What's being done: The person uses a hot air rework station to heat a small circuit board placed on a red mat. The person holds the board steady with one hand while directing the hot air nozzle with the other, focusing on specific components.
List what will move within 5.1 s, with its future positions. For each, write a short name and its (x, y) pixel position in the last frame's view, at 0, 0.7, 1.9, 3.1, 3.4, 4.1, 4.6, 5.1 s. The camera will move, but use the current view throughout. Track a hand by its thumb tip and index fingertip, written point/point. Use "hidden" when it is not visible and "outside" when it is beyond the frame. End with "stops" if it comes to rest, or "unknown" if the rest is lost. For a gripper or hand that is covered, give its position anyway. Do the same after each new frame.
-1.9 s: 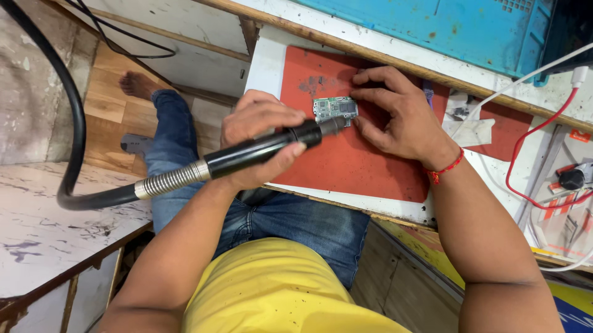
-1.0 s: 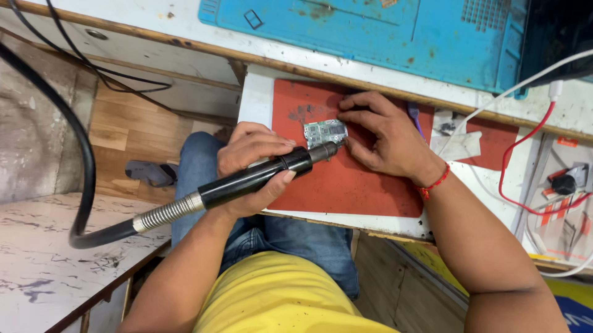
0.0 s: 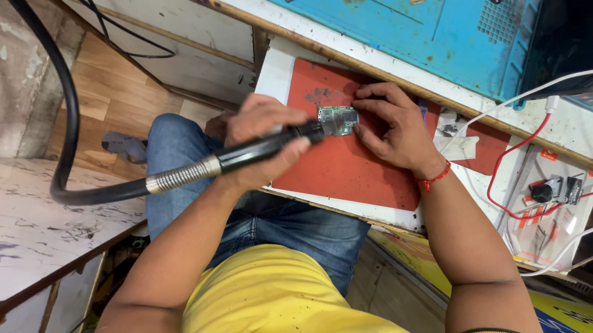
black hot air gun handpiece: (264, 149) (270, 149) (267, 134) (267, 144) (271, 148) (276, 145) stops
small green circuit board: (338, 120) (344, 115) (348, 116) stops
left hand: (304, 144)/(300, 120) (316, 149)/(316, 124) (311, 123)/(304, 101) (312, 135)/(305, 114) (314, 141)/(310, 117) (321, 144)/(316, 119) stops
right hand: (359, 128)/(357, 104) (366, 125)/(363, 100) (368, 122)/(366, 99) (372, 123)/(369, 99) (369, 130)/(366, 97) (371, 126)/(368, 100) stops

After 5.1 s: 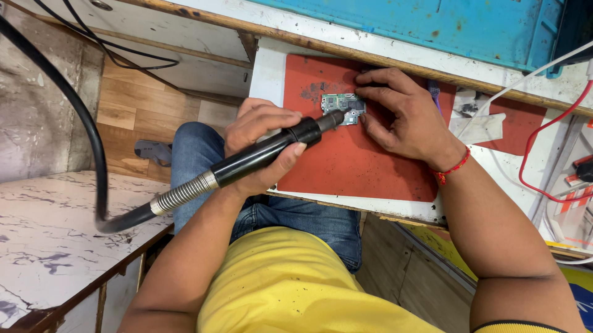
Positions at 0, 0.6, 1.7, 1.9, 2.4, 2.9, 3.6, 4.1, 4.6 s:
black hot air gun handpiece: (259, 155) (263, 157) (257, 154) (258, 150) (269, 158) (266, 159) (262, 155) (255, 151) (248, 144)
small green circuit board: (343, 107) (359, 111) (341, 113) (341, 116) (341, 114) (344, 113) (350, 111) stops
left hand: (305, 148)/(297, 123) (305, 150)/(300, 126) (305, 153)/(299, 127) (305, 147)/(300, 121) (312, 158)/(309, 130) (309, 158)/(307, 131) (306, 152)/(302, 128) (295, 141)/(291, 120) (291, 130)/(284, 109)
right hand: (366, 118)/(359, 93) (376, 134)/(373, 94) (367, 126)/(359, 97) (366, 126)/(357, 99) (368, 128)/(359, 99) (369, 123)/(362, 96) stops

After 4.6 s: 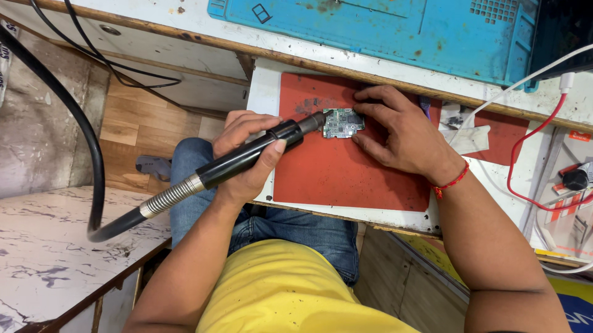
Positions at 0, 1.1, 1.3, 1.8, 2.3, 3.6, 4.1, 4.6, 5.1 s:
black hot air gun handpiece: (243, 157) (244, 159) (247, 160) (251, 167) (258, 165) (249, 163) (242, 160) (243, 165) (245, 170)
left hand: (284, 144)/(278, 124) (285, 144)/(279, 127) (287, 147)/(280, 129) (294, 157)/(288, 134) (299, 158)/(291, 133) (290, 153)/(282, 129) (288, 155)/(282, 133) (283, 157)/(278, 132) (285, 165)/(277, 140)

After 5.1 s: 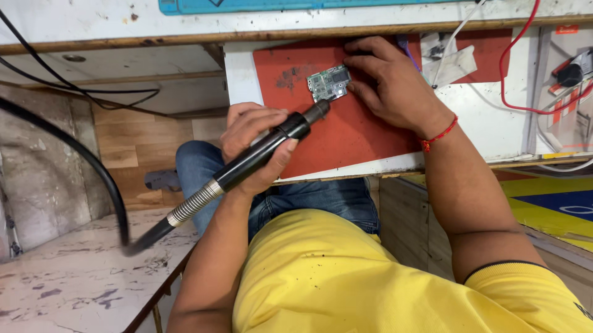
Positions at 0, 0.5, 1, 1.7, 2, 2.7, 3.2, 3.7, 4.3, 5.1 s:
small green circuit board: (329, 83) (326, 85) (326, 80) (318, 90) (320, 95) (322, 91) stops
left hand: (292, 140)/(278, 118) (289, 138)/(276, 115) (292, 135)/(278, 112) (285, 137)/(270, 114) (286, 132)/(269, 108) (288, 131)/(272, 106) (293, 134)/(278, 110) (298, 139)/(280, 111) (288, 135)/(272, 110) (297, 139)/(282, 115)
right hand: (351, 89)/(346, 62) (352, 87)/(344, 62) (351, 87)/(345, 60) (346, 90)/(333, 69) (347, 94)/(335, 71) (345, 90)/(336, 64) stops

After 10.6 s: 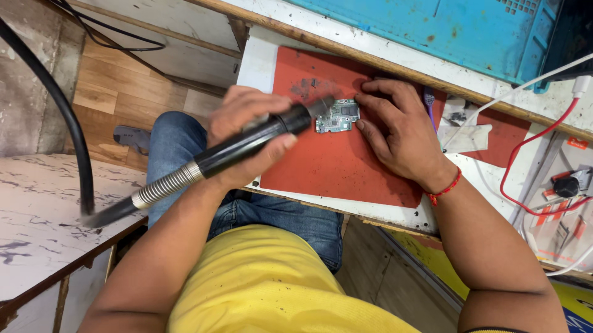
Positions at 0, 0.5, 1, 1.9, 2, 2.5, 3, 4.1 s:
black hot air gun handpiece: (246, 144) (251, 148) (254, 158) (247, 154) (257, 161) (260, 164) (254, 157) (253, 152)

